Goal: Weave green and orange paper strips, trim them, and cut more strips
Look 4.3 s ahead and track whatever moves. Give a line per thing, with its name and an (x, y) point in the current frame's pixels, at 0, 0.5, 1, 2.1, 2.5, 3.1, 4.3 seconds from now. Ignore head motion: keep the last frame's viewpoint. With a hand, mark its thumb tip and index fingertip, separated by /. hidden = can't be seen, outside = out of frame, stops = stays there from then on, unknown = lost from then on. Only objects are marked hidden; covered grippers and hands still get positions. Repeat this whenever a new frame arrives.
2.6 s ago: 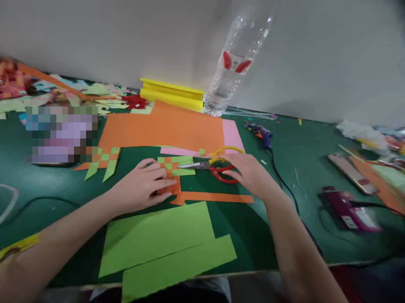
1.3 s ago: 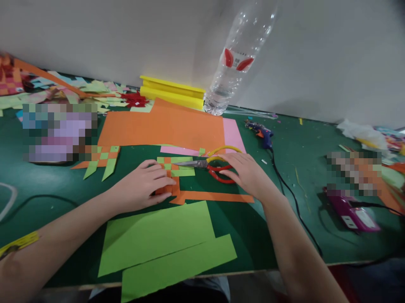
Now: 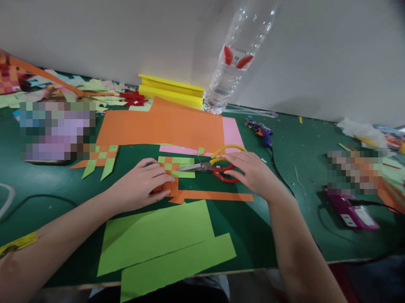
scissors with red and yellow handles: (213, 166) (213, 166) (219, 158) (230, 151) (237, 155) stops
green and orange woven paper piece: (171, 172) (173, 173) (174, 173) (170, 172) (167, 174) (166, 158) (155, 150)
left hand: (169, 190)/(173, 183) (167, 182)/(175, 176) (166, 183)/(173, 176) (167, 175)/(169, 154) (161, 166)/(163, 148) (149, 153)/(142, 140) (140, 146)/(134, 137)
right hand: (227, 171)/(217, 158) (227, 171)/(217, 157) (231, 164)/(225, 150) (227, 157)/(228, 144) (194, 164)/(188, 150) (179, 168)/(183, 157) (220, 140)/(216, 154)

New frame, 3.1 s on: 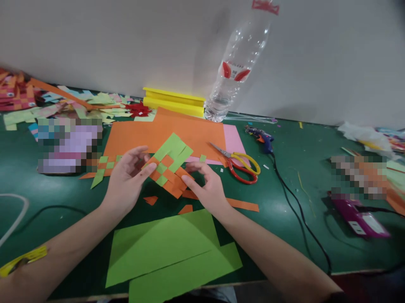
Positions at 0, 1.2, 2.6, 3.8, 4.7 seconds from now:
green and orange woven paper piece: (170, 167) (160, 160) (177, 178) (183, 183) (179, 187)
left hand: (154, 164)/(148, 151) (145, 157)/(140, 148) (170, 176)/(164, 180) (162, 172)/(160, 177) (176, 189)/(166, 194)
right hand: (183, 178)/(186, 167) (222, 151)/(218, 164) (183, 175)/(187, 176) (184, 172)/(184, 169) (186, 179)/(184, 173)

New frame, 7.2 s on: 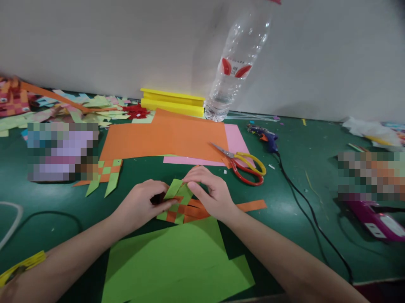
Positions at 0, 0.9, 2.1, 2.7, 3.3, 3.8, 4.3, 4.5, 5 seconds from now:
green and orange woven paper piece: (179, 203) (175, 197) (175, 196) (176, 200) (176, 199) (175, 200) (177, 198) (176, 197) (173, 193)
left hand: (177, 197)/(160, 205) (173, 193)/(155, 200) (173, 193)/(168, 198) (175, 197)/(157, 207) (175, 195)/(164, 207) (174, 195)/(162, 207) (175, 195)/(170, 201) (176, 196)/(173, 202) (173, 190)/(168, 195)
right hand: (188, 185)/(181, 186) (185, 188)/(182, 191) (184, 189)/(180, 191) (184, 190)/(179, 194) (183, 189)/(179, 194) (183, 189)/(179, 192) (184, 187)/(185, 191) (187, 188)/(186, 192) (193, 182)/(195, 179)

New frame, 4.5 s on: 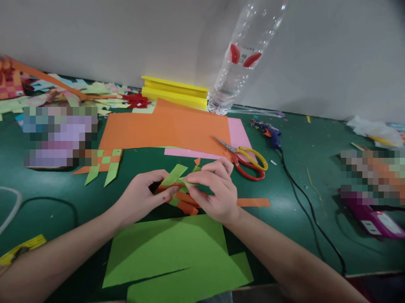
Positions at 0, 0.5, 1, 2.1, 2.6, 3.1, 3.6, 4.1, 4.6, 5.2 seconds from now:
green and orange woven paper piece: (178, 189) (175, 184) (175, 185) (174, 188) (161, 169) (159, 165) (156, 161) (175, 185) (174, 190) (174, 190)
wide green paper sheet: (166, 247) (166, 247) (166, 247) (166, 247) (166, 247) (180, 214) (193, 185) stops
left hand: (178, 188)/(174, 193) (175, 181)/(169, 187) (176, 180)/(174, 182) (177, 183)/(168, 190) (162, 164)/(160, 165) unknown
right hand: (190, 179)/(188, 183) (196, 174)/(199, 170) (196, 172)/(196, 174) (187, 179)/(187, 178) (177, 214)/(184, 203) (182, 220)/(195, 199) (196, 171)/(196, 164) (198, 174)/(196, 161) (186, 182)/(188, 180) (185, 183)/(183, 181)

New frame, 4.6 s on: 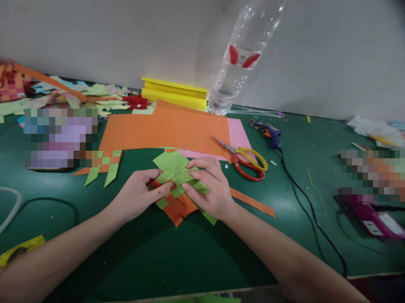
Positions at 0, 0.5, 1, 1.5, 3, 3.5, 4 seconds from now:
right hand: (185, 183)/(187, 181) (184, 184)/(181, 182) (182, 187)/(176, 186) (178, 193)/(173, 189) (178, 189)/(177, 183) (181, 183)/(179, 184) (182, 184)/(181, 186)

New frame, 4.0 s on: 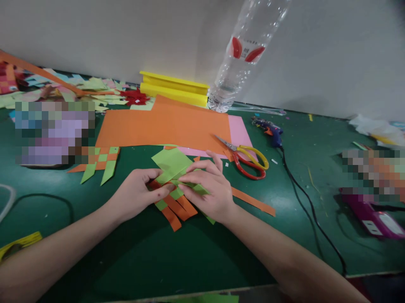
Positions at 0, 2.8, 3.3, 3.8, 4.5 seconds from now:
green and orange woven paper piece: (173, 191) (169, 179) (168, 178) (176, 176) (174, 180)
left hand: (174, 187)/(168, 192) (169, 177)/(166, 181) (168, 173)/(165, 182) unknown
right hand: (181, 183)/(180, 185) (175, 193)/(170, 192) (178, 190)/(171, 189) (187, 178)/(195, 165) (177, 188)/(181, 196)

